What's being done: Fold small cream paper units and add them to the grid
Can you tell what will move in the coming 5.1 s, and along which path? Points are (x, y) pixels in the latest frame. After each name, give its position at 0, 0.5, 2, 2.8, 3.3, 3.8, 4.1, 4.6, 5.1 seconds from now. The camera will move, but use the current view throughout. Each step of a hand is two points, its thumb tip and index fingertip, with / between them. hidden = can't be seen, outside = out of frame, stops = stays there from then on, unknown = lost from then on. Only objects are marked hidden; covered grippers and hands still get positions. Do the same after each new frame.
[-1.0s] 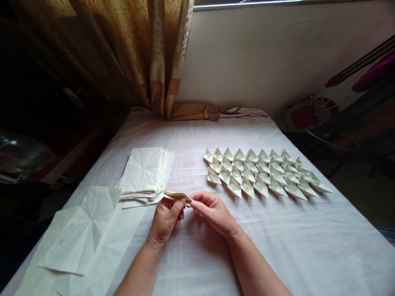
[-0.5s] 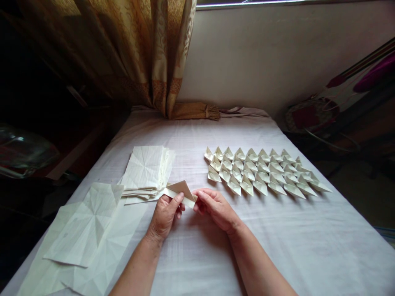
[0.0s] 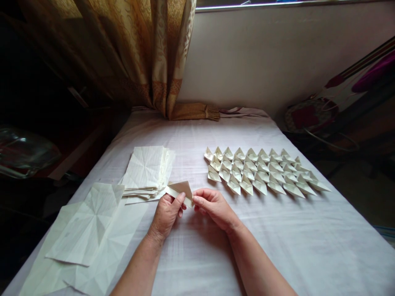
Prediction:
small cream folded paper unit: (181, 191) (180, 192) (183, 190) (186, 194) (196, 193) (196, 196) (195, 197) (193, 198) (196, 193)
left hand: (187, 193)/(186, 199) (192, 197)/(189, 202) (192, 197)/(190, 198) (186, 193)/(184, 197) (183, 192)/(184, 199) (186, 198)/(189, 200) (188, 203)/(189, 201) stops
right hand: (192, 198)/(192, 202) (190, 196)/(191, 200) (189, 197)/(191, 206) (191, 200)/(192, 204) (201, 200)/(200, 204) (202, 199)/(197, 199) (202, 199)/(197, 199) (202, 201)/(199, 204) (204, 196)/(204, 200)

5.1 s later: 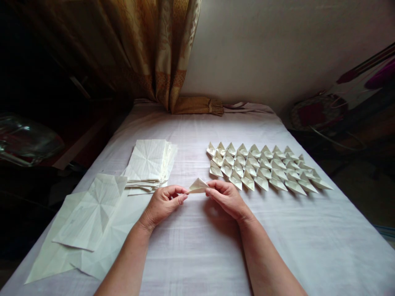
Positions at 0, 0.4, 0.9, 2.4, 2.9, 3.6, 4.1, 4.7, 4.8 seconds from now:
small cream folded paper unit: (197, 187) (198, 187) (195, 183) (191, 175) (189, 177) stops
left hand: (188, 197)/(187, 196) (189, 191)/(183, 195) (185, 185)/(178, 184) (182, 181)/(180, 178) (181, 181)/(178, 179) (181, 181)/(178, 182) (179, 181)/(176, 180) (183, 185)/(183, 179) (183, 185)/(182, 179)
right hand: (206, 189)/(205, 193) (205, 191)/(205, 195) (205, 186)/(205, 179) (202, 179)/(202, 177) (199, 180)/(200, 178) (199, 180)/(199, 183) (198, 183)/(202, 182) (201, 181)/(201, 180) (200, 181)/(200, 180)

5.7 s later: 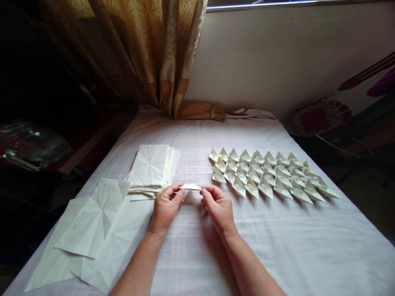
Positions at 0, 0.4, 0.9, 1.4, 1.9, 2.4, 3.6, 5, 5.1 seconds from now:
small cream folded paper unit: (191, 187) (191, 188) (192, 190) (191, 190) (193, 189) (191, 188) (193, 194) stops
left hand: (185, 191)/(184, 185) (185, 191)/(185, 185) (184, 193)/(184, 186) (183, 191)/(185, 189) (184, 192)/(185, 190) (187, 193)/(188, 194) (194, 196)/(195, 194) stops
right hand: (201, 189)/(200, 191) (202, 190)/(201, 193) (203, 191)/(200, 193) (201, 193)/(198, 192) (201, 192)/(197, 189) (198, 196)/(192, 190) (202, 191)/(197, 191) (199, 194)/(194, 193) (199, 194)/(194, 193)

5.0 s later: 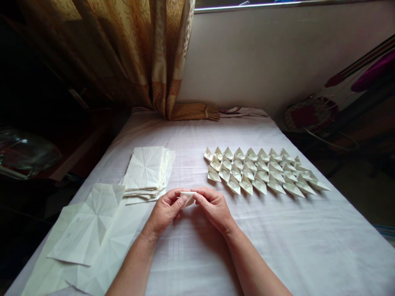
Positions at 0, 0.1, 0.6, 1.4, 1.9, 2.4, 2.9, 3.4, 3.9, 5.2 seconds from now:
small cream folded paper unit: (188, 197) (189, 197) (188, 196) (185, 193) (183, 191) (188, 195) (188, 197) (189, 197) (189, 198) (190, 201)
left hand: (189, 197)/(190, 193) (190, 199)/(190, 193) (194, 201)/(191, 199) (188, 194)/(186, 191) (187, 191)/(182, 179) (190, 193)/(187, 182) (188, 194)/(187, 187) (188, 194)/(187, 187) (190, 195)/(188, 188) (191, 196)/(186, 194)
right hand: (194, 194)/(190, 193) (194, 194)/(190, 193) (195, 192)/(191, 194) (190, 197)/(190, 197) (193, 196)/(188, 188) (196, 195)/(189, 189) (194, 196)/(190, 197) (194, 196)/(190, 198) (194, 195)/(189, 197) (193, 193)/(193, 201)

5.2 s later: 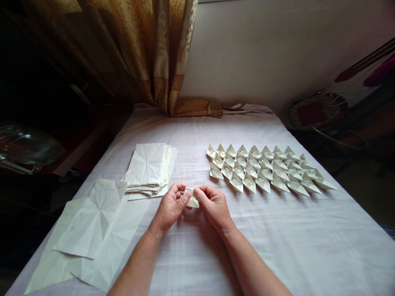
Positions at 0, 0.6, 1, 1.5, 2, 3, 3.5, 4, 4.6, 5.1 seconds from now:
small cream folded paper unit: (191, 198) (185, 189) (186, 195) (190, 193) (188, 195) (186, 201) (197, 200) (196, 199) (200, 198) (203, 196)
left hand: (193, 193)/(188, 191) (190, 192)/(185, 187) (186, 187)/(185, 194) (184, 188)/(187, 192) (182, 189)/(183, 193) (188, 192)/(187, 195) (194, 196)/(188, 200) (193, 197)/(187, 197) (196, 200)/(193, 200) (198, 200)/(197, 200)
right hand: (194, 190)/(194, 198) (188, 195)/(191, 206) (189, 202)/(195, 214) (192, 198)/(199, 209) (192, 200)/(198, 211) (191, 200)/(192, 208) (198, 191)/(199, 197) (199, 189)/(200, 195) (199, 187)/(196, 191) (207, 183)/(198, 187)

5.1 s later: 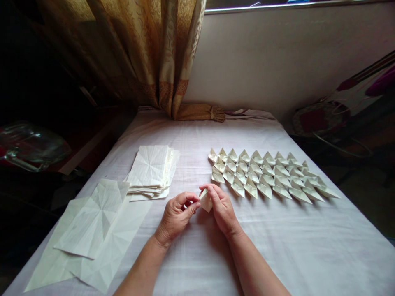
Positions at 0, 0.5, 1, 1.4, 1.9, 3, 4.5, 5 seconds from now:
small cream folded paper unit: (205, 200) (205, 201) (203, 203) (203, 203) (200, 199) (194, 196) (189, 208) (187, 211)
left hand: (200, 204)/(199, 203) (200, 205)/(200, 203) (198, 204)/(198, 209) (200, 204)/(195, 208) (197, 200)/(191, 195) (190, 194)/(186, 195) (183, 206)/(181, 213) (185, 230)/(191, 215)
right hand: (209, 186)/(200, 190) (208, 188)/(200, 187) (203, 191)/(202, 200) (203, 191)/(202, 200) (204, 190)/(201, 187) (193, 201)/(194, 191) (195, 202)/(192, 197) (193, 211)/(187, 200)

